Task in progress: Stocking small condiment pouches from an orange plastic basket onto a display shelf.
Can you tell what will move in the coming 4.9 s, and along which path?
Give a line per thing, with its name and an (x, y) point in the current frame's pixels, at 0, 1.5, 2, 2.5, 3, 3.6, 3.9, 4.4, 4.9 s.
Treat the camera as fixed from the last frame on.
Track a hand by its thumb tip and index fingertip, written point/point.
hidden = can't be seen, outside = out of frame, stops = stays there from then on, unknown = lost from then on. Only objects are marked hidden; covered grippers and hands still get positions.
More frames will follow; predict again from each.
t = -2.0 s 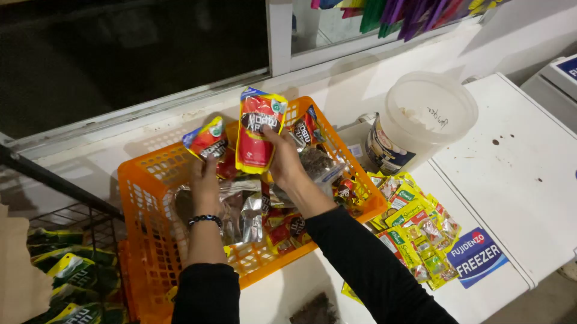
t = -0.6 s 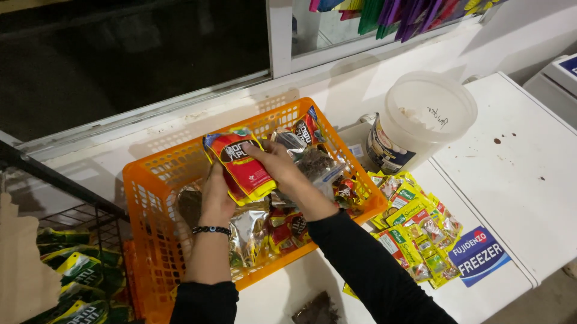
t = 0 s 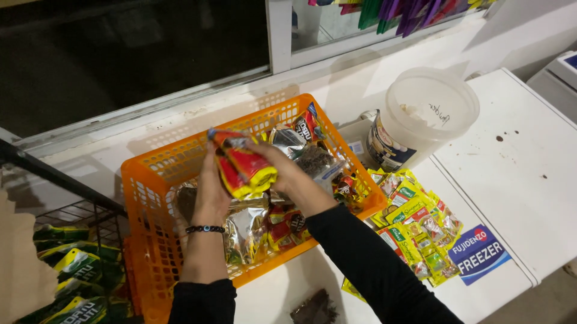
red Datu Puti pouch: (230, 178) hidden hidden hidden hidden outside outside outside outside
left hand: (209, 143)/(232, 139) outside unknown

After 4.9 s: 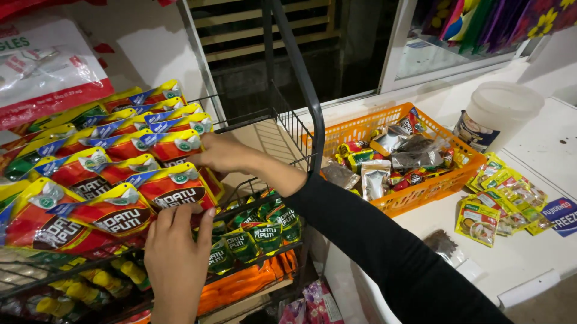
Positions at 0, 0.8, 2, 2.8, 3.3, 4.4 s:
left hand: (210, 213)/(194, 213) (290, 246)/(283, 234) (375, 182)/(370, 182) (384, 156)/(374, 151) (373, 145)/(365, 145) (386, 157)/(372, 143)
right hand: (186, 163)/(183, 157) (301, 232)/(297, 221) (406, 177)/(399, 175) (402, 115)/(401, 110) (386, 137)/(389, 144) (389, 134)/(381, 140)

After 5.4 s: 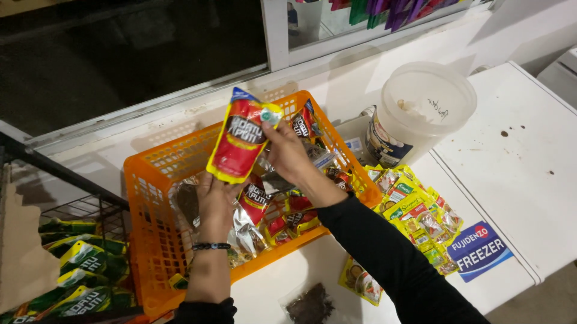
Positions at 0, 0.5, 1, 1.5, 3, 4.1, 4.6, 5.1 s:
red Datu Puti pouch: (242, 138) (251, 134) (258, 137) (263, 135) (265, 137) (269, 209) outside outside
red Datu Puti pouch: (254, 198) (254, 198) (254, 198) (254, 198) (257, 206) (232, 230) outside outside
left hand: (220, 169)/(226, 161) (233, 166)/(234, 154) (234, 172)/(233, 158) (250, 170)/(248, 159) (255, 191)/(246, 189) (221, 235)/(206, 206) unknown
right hand: (266, 123)/(261, 120) (266, 125)/(258, 125) (269, 123)/(264, 122) (275, 119)/(267, 119) (274, 116)/(265, 119) (244, 185)/(237, 175) outside/(161, 312) outside

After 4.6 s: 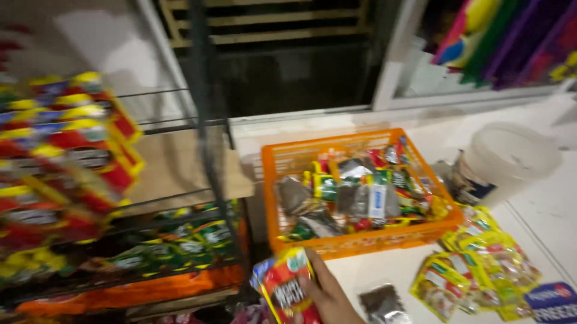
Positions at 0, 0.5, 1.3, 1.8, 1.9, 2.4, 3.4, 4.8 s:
red Datu Puti pouch: (290, 290) outside (108, 124) (113, 127) (117, 128) (95, 139) hidden hidden
red Datu Puti pouch: (284, 244) (109, 322) hidden hidden hidden hidden hidden hidden
clear zip bag of dark spice: (370, 201) (370, 201) (370, 201) (370, 201) (370, 201) (370, 201) (355, 212) hidden
right hand: (300, 279)/(300, 253) (134, 302)/(138, 271) (96, 85)/(90, 74) (74, 111)/(98, 90) (64, 102)/(108, 93) (12, 107)/(27, 90) (388, 223)/(385, 217) (363, 188)/(352, 178)

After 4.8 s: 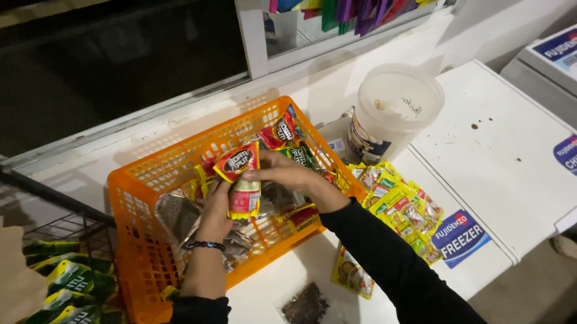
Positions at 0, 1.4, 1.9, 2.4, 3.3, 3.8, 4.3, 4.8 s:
red Datu Puti pouch: (242, 180) (221, 185) (214, 175) (202, 166) (240, 177) (239, 184) (251, 183) (268, 158)
left hand: (230, 173)/(235, 166) (191, 178)/(204, 169) (195, 172)/(203, 160) (194, 168)/(187, 157) (231, 176)/(226, 157) (214, 168)/(213, 163) (232, 169)/(235, 159) (276, 223)/(271, 222)
right hand: (247, 176)/(238, 164) (241, 206)/(222, 178) (242, 175)/(227, 162) (251, 157)/(247, 161) (249, 172)/(242, 173) (248, 192)/(246, 195) (247, 168)/(242, 164) (273, 133)/(270, 135)

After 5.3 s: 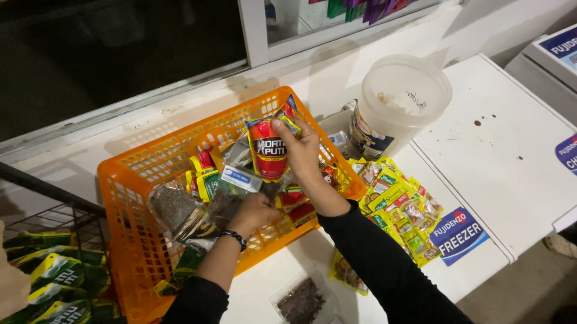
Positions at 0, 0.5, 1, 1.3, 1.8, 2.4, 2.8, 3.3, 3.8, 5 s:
red Datu Puti pouch: (270, 148) (285, 140) (283, 140) (283, 138) (282, 146) (257, 188) (193, 227) outside hidden outside
red Datu Puti pouch: (293, 198) (278, 189) (215, 157) (214, 135) (244, 182) (240, 196) (154, 223) outside outside outside
left hand: (279, 215)/(272, 210) (262, 184)/(258, 171) (181, 151)/(175, 142) (214, 141)/(212, 138) (234, 169)/(207, 157) (231, 168)/(233, 165) (155, 243)/(189, 220) outside outside outside
right hand: (277, 123)/(274, 121) (300, 112)/(296, 113) (297, 112)/(294, 114) (297, 111)/(294, 115) (296, 115)/(293, 116) (243, 173)/(244, 167) (166, 229)/(174, 209) unknown

